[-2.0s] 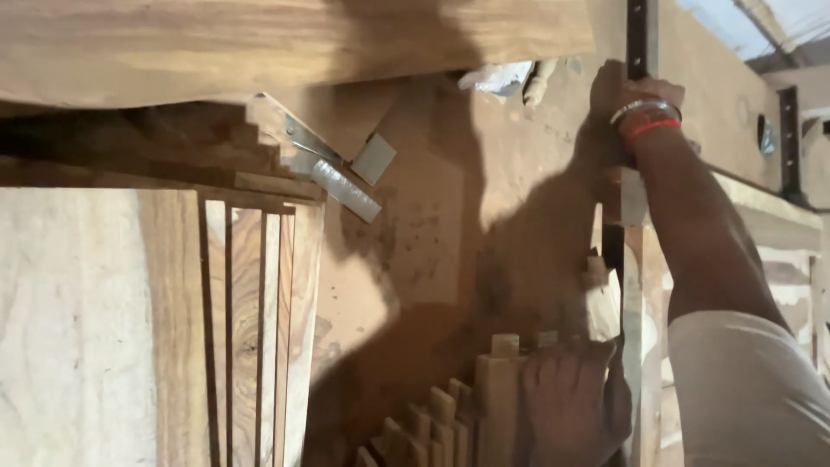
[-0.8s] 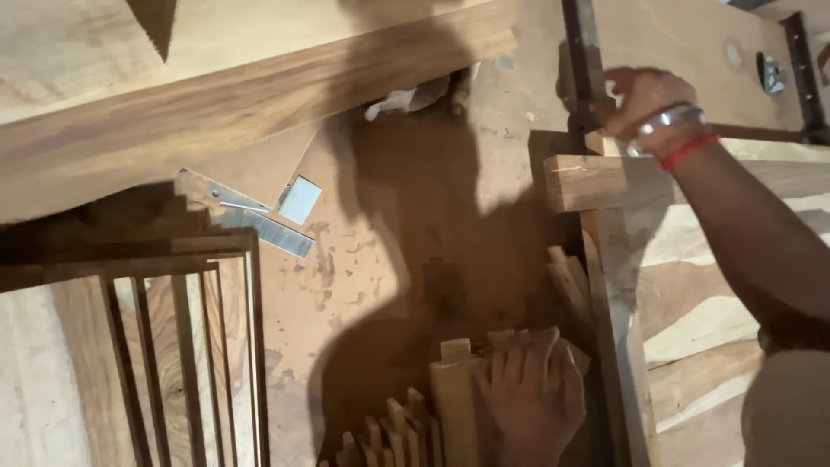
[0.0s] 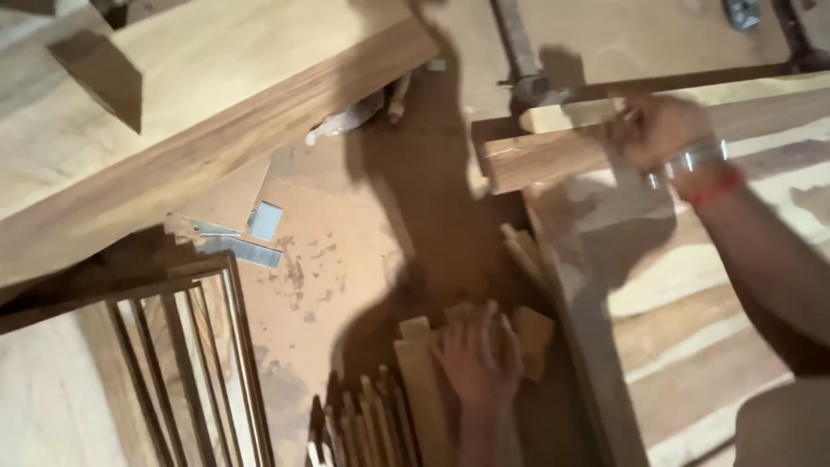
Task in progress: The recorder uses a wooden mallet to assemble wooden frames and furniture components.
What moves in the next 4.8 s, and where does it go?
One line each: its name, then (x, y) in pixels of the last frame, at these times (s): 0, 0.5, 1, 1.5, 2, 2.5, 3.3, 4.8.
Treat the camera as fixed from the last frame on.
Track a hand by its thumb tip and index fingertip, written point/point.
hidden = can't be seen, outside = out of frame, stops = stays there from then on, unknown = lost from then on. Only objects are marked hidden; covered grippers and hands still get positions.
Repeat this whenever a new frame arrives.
wooden mallet: hidden (736, 327) (736, 327) (707, 325) (505, 251) (465, 156) (415, 167) (552, 87)
left hand: (499, 323)/(488, 302) (480, 390)/(462, 365) unknown
right hand: (612, 122)/(615, 100) outside outside/(826, 465) (680, 386)/(683, 365) (518, 324)/(528, 260) (456, 213)/(473, 163) (478, 196)/(465, 208) (627, 112)/(580, 79)

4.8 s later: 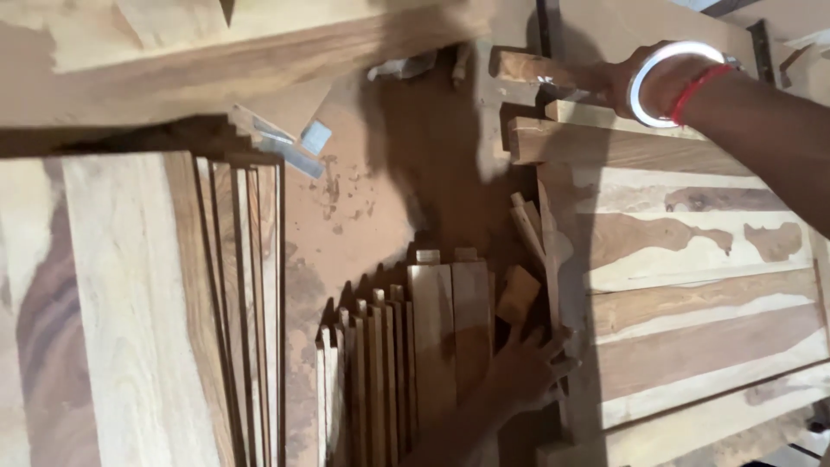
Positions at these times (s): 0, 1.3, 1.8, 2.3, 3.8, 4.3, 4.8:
wooden mallet: (558, 75) hidden hidden (623, 303) (517, 78) (576, 65) (619, 280)
left hand: (560, 397)/(575, 363) (502, 119)/(512, 121) (502, 113)/(513, 115) (510, 117)/(511, 113) (536, 28)/(492, 50) (462, 65)/(466, 59) (452, 125)/(461, 120)

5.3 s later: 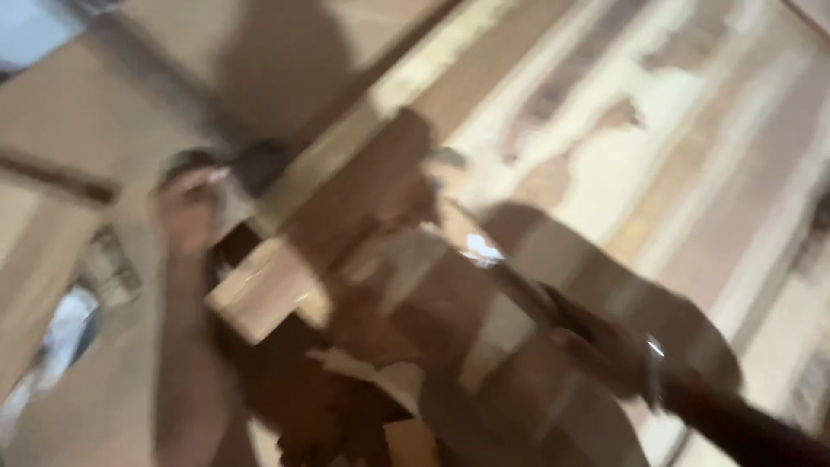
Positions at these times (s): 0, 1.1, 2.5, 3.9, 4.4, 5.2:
wooden mallet: (473, 244) (480, 183) (184, 160) (176, 178) (191, 176) (334, 401)
crumpled white plastic packet: (58, 340) (58, 340) (58, 340) outside outside (3, 232)
left hand: (205, 181)/(208, 169) (224, 91)/(219, 102) (140, 240)/(33, 201) (101, 226)/(69, 220) (101, 231)/(80, 233) (113, 215)/(83, 218)
right hand: (553, 329)/(542, 280) (542, 288)/(523, 250) (328, 119)/(288, 86) (276, 125)/(251, 102) (314, 104)/(318, 60) (493, 413)/(456, 379)

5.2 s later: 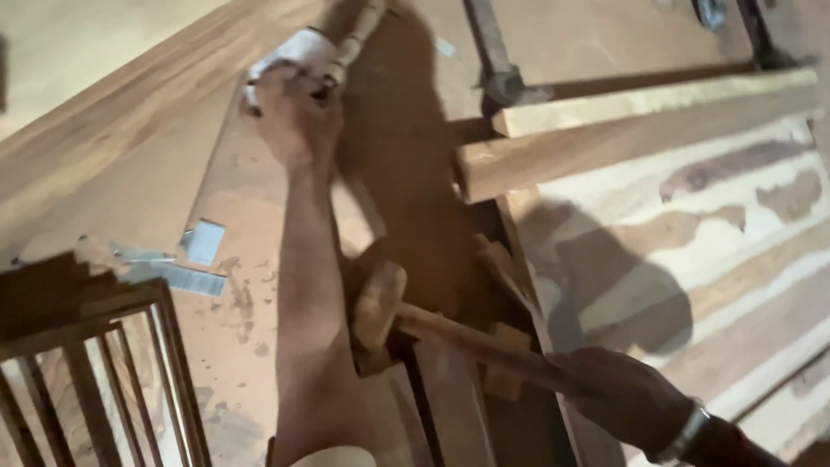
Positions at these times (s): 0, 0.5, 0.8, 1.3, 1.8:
wooden mallet: (441, 332) (424, 419) stops
crumpled white plastic packet: (292, 58) (308, 190) (308, 190) (308, 190) hidden
left hand: (333, 91)/(311, 80) (332, 220)/(308, 197) (424, 385)/(413, 369) outside outside
right hand: (577, 398)/(557, 358) (623, 460)/(631, 407) outside/(595, 407) outside/(558, 420) outside/(597, 446)

